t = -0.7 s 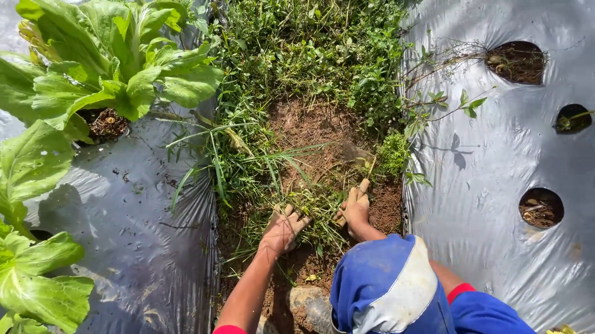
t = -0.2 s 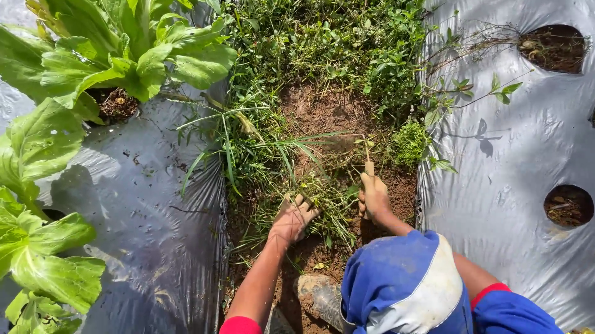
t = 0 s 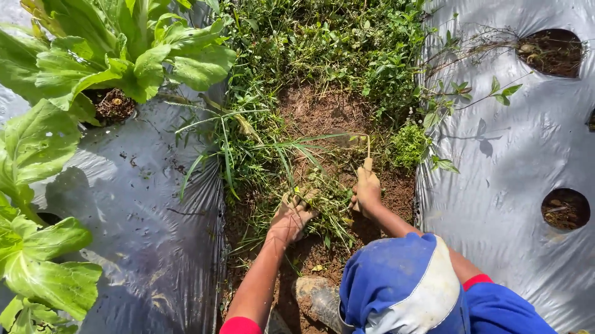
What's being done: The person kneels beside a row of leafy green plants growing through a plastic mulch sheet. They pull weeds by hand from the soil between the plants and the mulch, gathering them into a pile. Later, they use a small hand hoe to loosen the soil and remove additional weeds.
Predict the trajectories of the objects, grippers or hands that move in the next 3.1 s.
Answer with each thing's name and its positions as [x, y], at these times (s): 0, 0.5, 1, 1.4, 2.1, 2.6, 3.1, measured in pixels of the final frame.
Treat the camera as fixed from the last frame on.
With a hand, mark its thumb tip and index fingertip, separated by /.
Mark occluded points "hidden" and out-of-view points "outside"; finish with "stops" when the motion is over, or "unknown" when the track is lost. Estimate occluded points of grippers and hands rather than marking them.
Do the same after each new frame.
small hand hoe with wooden handle: [368, 161] [347, 201] [350, 143] [347, 145] [347, 145] [359, 175] [351, 207]
bunch of pulled green weeds: [324, 204] [321, 208] [325, 209] [326, 209] [327, 209] [332, 212] [326, 218]
left hand: [299, 227]/[315, 209] [305, 233]/[315, 213] [304, 236]/[315, 215] [305, 238]/[314, 215] [303, 235]/[311, 214] stops
right hand: [358, 171]/[357, 179] [340, 213]/[342, 221] [344, 152]/[343, 162] [340, 153]/[340, 162] [340, 156]/[340, 164] [354, 185]/[357, 195] [346, 212]/[349, 222]

